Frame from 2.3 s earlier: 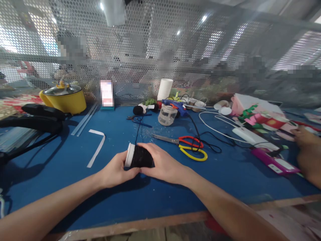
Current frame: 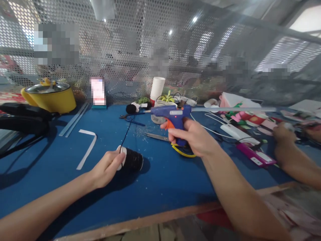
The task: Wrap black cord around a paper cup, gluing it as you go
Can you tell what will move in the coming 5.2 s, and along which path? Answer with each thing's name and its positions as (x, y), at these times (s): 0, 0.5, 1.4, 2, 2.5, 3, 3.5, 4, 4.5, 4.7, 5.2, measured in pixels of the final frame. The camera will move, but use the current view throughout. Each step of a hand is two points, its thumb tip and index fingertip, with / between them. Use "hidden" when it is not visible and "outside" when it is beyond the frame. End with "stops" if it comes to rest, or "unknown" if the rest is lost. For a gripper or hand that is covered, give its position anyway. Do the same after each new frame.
blue hot glue gun: (174, 118) (156, 154) (152, 162) (153, 163) (155, 160) (154, 154) (154, 151) (153, 152) (154, 159) (153, 162) (153, 161)
left hand: (124, 151)/(118, 167) (125, 144)/(123, 161) (125, 144)/(122, 161) (125, 144)/(122, 162) (125, 147)/(120, 164) (125, 150)/(119, 167) (124, 154)/(118, 169) (124, 153)/(118, 169) (124, 148)/(119, 165) stops
right hand: (168, 129)/(164, 128) (151, 164)/(154, 168) (151, 169)/(154, 168) (151, 168)/(155, 169) (152, 167)/(156, 167) (152, 163)/(155, 164) (152, 159)/(157, 165) (152, 161)/(152, 161) (151, 167)/(158, 170) (152, 170)/(156, 171) (151, 169)/(154, 171)

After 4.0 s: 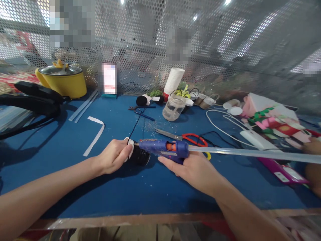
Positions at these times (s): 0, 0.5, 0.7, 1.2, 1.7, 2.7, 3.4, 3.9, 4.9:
blue hot glue gun: (165, 149) (165, 156) (163, 160) (163, 159) (164, 146) (169, 133) (185, 97) stops
black cord: (134, 128) (134, 126) (134, 126) (134, 126) (134, 127) (134, 125) (133, 122) (133, 123) (146, 131)
left hand: (132, 145)/(124, 161) (132, 140)/(125, 156) (132, 139)/(126, 156) (132, 138)/(126, 155) (131, 142)/(124, 158) (130, 143)/(122, 158) (129, 142)/(122, 157) (131, 143)/(123, 159) (133, 136)/(126, 154)
right hand: (161, 158)/(161, 158) (160, 164)/(166, 168) (159, 167)/(164, 169) (159, 166)/(162, 168) (159, 155)/(162, 161) (166, 140)/(166, 144) (181, 97)/(180, 103) (165, 103)/(166, 111) (146, 122)/(146, 128)

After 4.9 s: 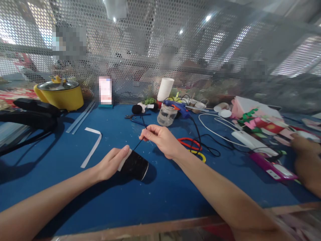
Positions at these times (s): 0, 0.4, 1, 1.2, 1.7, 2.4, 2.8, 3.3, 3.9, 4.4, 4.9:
paper cup wrapped in black cord: (134, 164) (135, 167) (138, 172) (139, 174) (141, 181) (137, 145) (122, 140) (124, 142) (125, 145) (125, 145) (125, 142)
scissors with red and yellow handles: (184, 145) (184, 145) (184, 145) (184, 145) (184, 145) (184, 145) (184, 145) (179, 142) (172, 137) (167, 132) (160, 147)
black cord: (141, 139) (143, 142) (141, 145) (140, 148) (136, 148) (144, 124) (140, 129) stops
left hand: (130, 145)/(124, 163) (132, 147)/(125, 166) (132, 154)/(123, 171) (132, 158)/(122, 174) (131, 170)/(121, 184) (124, 142)/(126, 132) (127, 137)/(130, 135) (128, 139)/(129, 135) (130, 142)/(130, 137) (131, 143)/(130, 140) (128, 141)/(126, 136)
right hand: (141, 131)/(142, 137) (144, 132)/(144, 139) (140, 139)/(141, 146) (138, 143)/(139, 150) (131, 155)/(137, 162) (139, 152)/(133, 142) (157, 132)/(145, 134) (177, 145)/(177, 140) (177, 144)/(169, 134) (174, 132)/(156, 127) (155, 170)/(152, 140)

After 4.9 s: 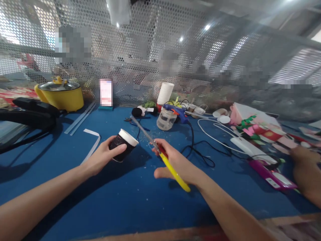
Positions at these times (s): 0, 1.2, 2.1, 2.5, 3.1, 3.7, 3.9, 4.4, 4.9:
paper cup wrapped in black cord: (123, 145) (123, 148) (123, 149) (124, 148) (123, 147) (126, 152) stops
scissors with red and yellow handles: (160, 151) (154, 159) (155, 160) (154, 158) (154, 161) (155, 158) (155, 159) (156, 161) (155, 158)
left hand: (127, 144)/(125, 139) (129, 147)/(127, 145) (130, 146)/(127, 145) (131, 150)/(126, 145) (129, 148)/(125, 144) (128, 148)/(131, 152) (129, 148)/(131, 149) (128, 146)/(129, 147) (126, 145)/(131, 151)
right hand: (153, 176)/(151, 143) (144, 171)/(150, 156) (145, 170)/(151, 160) (145, 172)/(151, 158) (146, 170)/(151, 159) (145, 173)/(152, 154) (146, 171)/(152, 157) (148, 167)/(153, 160) (147, 170)/(152, 155)

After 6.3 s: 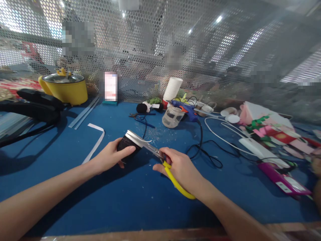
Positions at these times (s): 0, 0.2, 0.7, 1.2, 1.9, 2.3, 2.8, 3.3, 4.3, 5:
black cord: (145, 128) (145, 128) (145, 128) (145, 128) (145, 128) (145, 128) (145, 128) (136, 126) stops
left hand: (135, 148)/(133, 146) (135, 148)/(133, 144) (130, 139)/(135, 146) (134, 144)/(133, 145) (135, 144)/(132, 145) (137, 149)/(133, 146) (135, 147)/(131, 139) (134, 148)/(134, 148) (135, 150)/(134, 146) (138, 153)/(134, 146)

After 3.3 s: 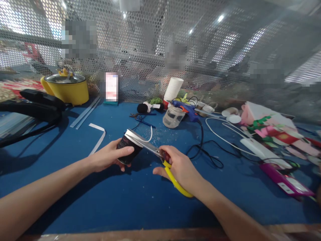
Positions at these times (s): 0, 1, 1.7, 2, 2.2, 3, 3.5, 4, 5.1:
black cord: (137, 126) (136, 126) (137, 126) (136, 126) (135, 126) (132, 125) stops
left hand: (134, 147)/(135, 148) (136, 149)/(134, 146) (139, 153)/(134, 146) (139, 152)/(133, 145) (138, 151)/(131, 140) (135, 146)/(135, 147) (134, 146)/(132, 144) (129, 138)/(133, 142) (133, 143)/(134, 145)
right hand: (152, 169)/(158, 154) (152, 167)/(159, 161) (150, 170)/(157, 157) (151, 168)/(158, 160) (151, 166)/(158, 160) (151, 169)/(158, 156) (152, 166)/(158, 159) stops

